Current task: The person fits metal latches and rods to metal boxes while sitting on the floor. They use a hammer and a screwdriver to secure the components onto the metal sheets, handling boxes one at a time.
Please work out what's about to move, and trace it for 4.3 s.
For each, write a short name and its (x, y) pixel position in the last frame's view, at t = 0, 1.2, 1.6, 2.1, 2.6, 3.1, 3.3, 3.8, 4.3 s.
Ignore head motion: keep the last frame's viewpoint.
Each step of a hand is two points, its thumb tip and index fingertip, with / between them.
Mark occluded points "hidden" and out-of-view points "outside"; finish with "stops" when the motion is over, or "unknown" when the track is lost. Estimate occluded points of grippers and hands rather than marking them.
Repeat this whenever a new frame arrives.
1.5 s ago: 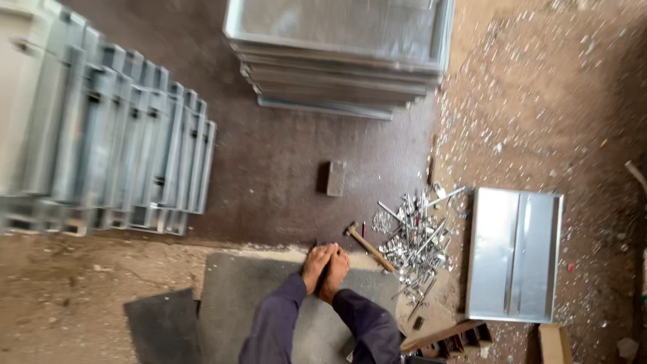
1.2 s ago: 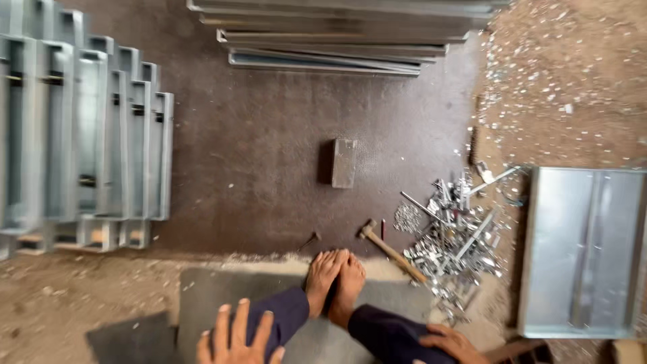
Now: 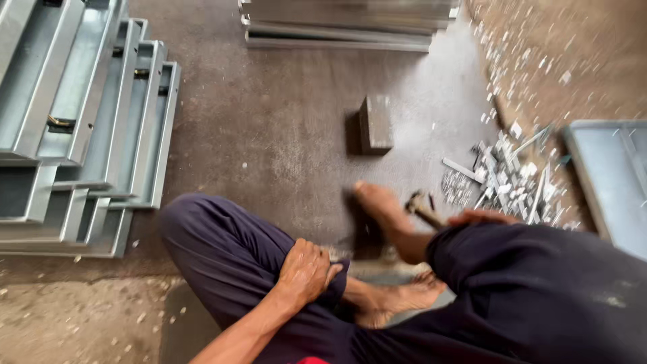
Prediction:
shiny sheet-metal box lid: hidden outside outside outside (391, 56) (342, 113) (337, 111) (348, 107) (348, 107)
rectangular iron block: (376, 123) (349, 156) (362, 166) (362, 166) (362, 166) hidden hidden hidden hidden
left hand: (339, 268)/(320, 261) (330, 187)/(323, 158) (285, 211)/(284, 204) (397, 97)/(400, 81) (343, 118)/(335, 102) (292, 174)/(291, 174) (289, 176)/(288, 176) (444, 199)/(449, 194) (477, 195)/(478, 198)
right hand: (455, 227)/(451, 214) outside (342, 184)/(343, 166) (373, 188)/(376, 177) (457, 112)/(461, 119) (435, 171)/(430, 173) (438, 174)/(436, 178) (481, 225)/(483, 218) (467, 234)/(477, 219)

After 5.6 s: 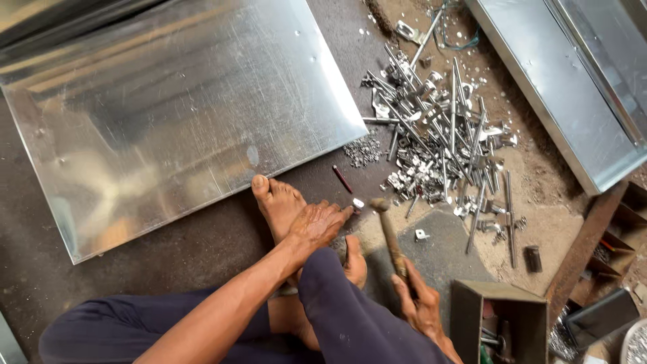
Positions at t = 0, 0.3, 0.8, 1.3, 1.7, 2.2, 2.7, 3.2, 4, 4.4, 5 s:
wooden-handled hammer: (393, 248) (396, 245) (334, 240) stops
steel latch rod with hasp: hidden hidden hidden hidden hidden (340, 101) (227, 154) (243, 179) (214, 225) (212, 223) (223, 234)
small steel guide bracket: hidden hidden hidden hidden hidden (176, 184) (160, 176) (241, 177) (215, 241) (213, 238) (224, 247)
small steel guide bracket: hidden hidden hidden hidden hidden (139, 162) (139, 162) (139, 162) (167, 160) (166, 152) (172, 170)
left hand: (333, 226)/(349, 208) (332, 225)/(349, 207) (370, 191)/(367, 192) (366, 173)/(363, 173) (188, 159)/(160, 149) (171, 202)/(169, 173) (153, 191)/(151, 180) (136, 163)/(137, 142) (157, 166)/(173, 151) (163, 157)/(169, 150) (161, 172)/(157, 145)
right hand: (396, 281)/(406, 258) (396, 281)/(404, 260) (409, 232)/(411, 221) (406, 141)/(407, 109) (438, 139)/(411, 133) (308, 158)/(303, 158) (226, 183)/(226, 188) (262, 172)/(255, 186) (229, 215)/(236, 226) (228, 211)/(231, 222) (239, 219)/(240, 229)

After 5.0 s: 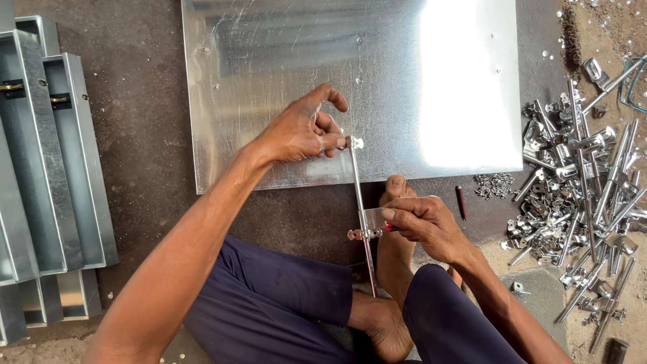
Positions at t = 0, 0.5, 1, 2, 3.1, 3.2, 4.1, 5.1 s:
steel latch rod with hasp: (365, 218) (416, 147) (385, 146) (358, 150) (361, 146) (361, 149) (363, 151) (358, 150)
small steel guide bracket: (365, 234) (425, 127) (399, 132) (355, 134) (357, 128) (358, 128) (350, 103) (350, 103)
small steel guide bracket: (354, 143) (396, 157) (370, 150) (360, 166) stops
short red pencil: (461, 202) hidden hidden hidden hidden hidden (459, 209) (385, 169)
left hand: (344, 142)/(345, 110) (354, 142)/(348, 125) (370, 214)/(369, 202) (354, 174)/(353, 163) (361, 137)/(349, 124) (364, 129)/(347, 112) (366, 161)/(357, 77) (359, 162)/(354, 81)
right hand: (390, 213)/(381, 220) (446, 161)/(426, 163) (408, 167)/(393, 156) (387, 166)/(374, 142) (385, 163)/(375, 140) (384, 164)/(375, 140) (465, 218)/(472, 196) (373, 173)/(372, 161)

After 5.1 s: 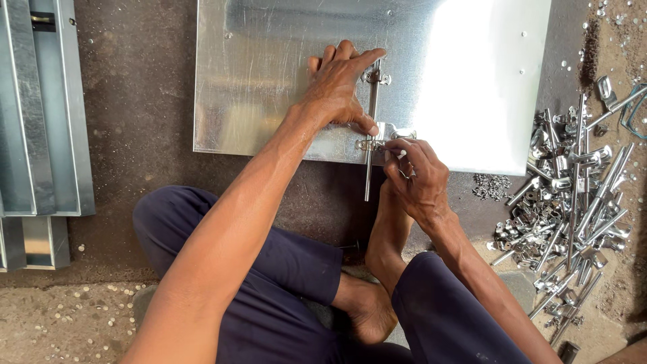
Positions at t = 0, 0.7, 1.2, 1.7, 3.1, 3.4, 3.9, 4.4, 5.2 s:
small steel latch catch: hidden hidden hidden hidden hidden (405, 138) (408, 138) (404, 134) (462, 188)
short red pencil: (398, 154) (376, 149) (399, 72) (394, 73) (388, 155) (446, 145) (436, 149) (424, 146) (465, 167)
left hand: (372, 142)/(382, 54) (373, 138)/(381, 55) (373, 138)/(383, 54) (371, 136)/(380, 54) (366, 110)/(359, 104) (379, 128)/(368, 114) (396, 147)/(395, 126) (402, 142)/(403, 127) (400, 137)/(401, 90)
right hand: (389, 156)/(391, 143) (368, 155)/(367, 144) (403, 71)/(401, 68) (394, 76)/(392, 70) (384, 163)/(379, 146) (443, 142)/(441, 139) (433, 150)/(434, 145) (418, 153)/(417, 142) (453, 174)/(457, 162)

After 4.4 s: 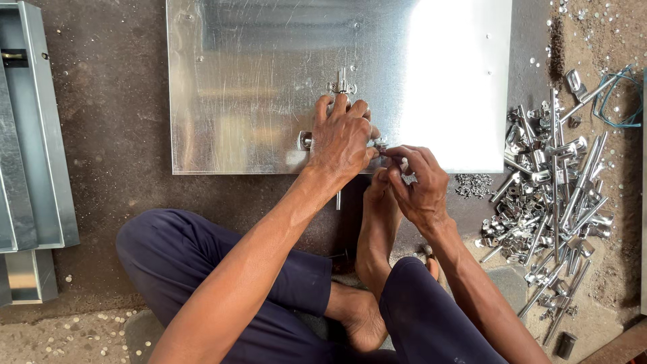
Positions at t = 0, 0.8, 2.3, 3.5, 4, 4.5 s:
shiny sheet-metal box lid: (339, 69) (339, 69) (342, 61) (362, 96) stops
wooden-handled hammer: (432, 258) (432, 258) (432, 258) (442, 283) (461, 253) (450, 235)
small steel latch catch: (379, 146) (446, 192) stops
short red pencil: (394, 156) (439, 172) (444, 196) stops
dark steel punch: (339, 255) (339, 255) (339, 255) (328, 244) (352, 145) (356, 152)
left hand: (376, 153)/(375, 139) (373, 149)/(369, 105) (253, 145)/(267, 158) (329, 250)/(326, 246) (363, 153)/(367, 147) (358, 160)/(358, 150)
right hand: (391, 163)/(389, 152) (429, 180)/(432, 168) (504, 140)/(491, 158) (445, 288)/(456, 287) (448, 297)/(459, 267) (452, 277)/(458, 240)

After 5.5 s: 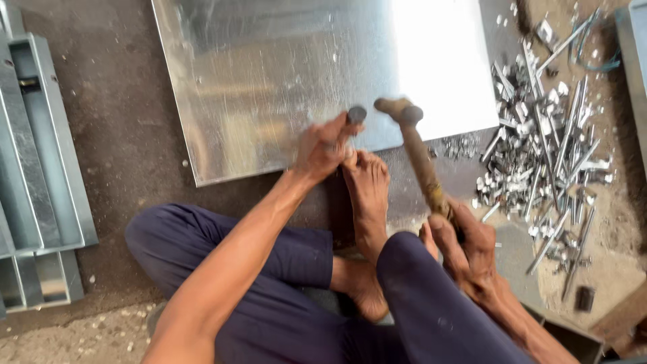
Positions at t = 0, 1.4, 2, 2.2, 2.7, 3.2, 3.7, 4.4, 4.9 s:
shiny sheet-metal box lid: (326, 66) (326, 66) (326, 66) (326, 66) (326, 66) (326, 66) (326, 66) (315, 68) (309, 86)
wooden-handled hammer: (422, 162) (443, 165) (526, 135) (474, 128) (437, 142) (485, 155) (520, 183) (515, 58) (351, 138)
dark steel punch: (352, 120) (341, 87) (386, 97) (385, 95) (388, 101) (396, 112) (400, 114) (156, 137) (262, 74)
left hand: (349, 137)/(356, 121) (350, 99)/(353, 86) (382, 113)/(386, 97) (380, 106)/(385, 97) (382, 110)/(386, 102) (389, 128)/(393, 112) (389, 127)/(394, 112) (158, 133)/(161, 136) (283, 82)/(289, 75)
right hand: (438, 220)/(435, 197) (446, 216)/(444, 197) (493, 208)/(484, 196) (473, 192)/(468, 178) (444, 209)/(442, 193) (478, 228)/(480, 204) (474, 224)/(466, 219) (479, 124)/(502, 125) (381, 185)/(387, 160)

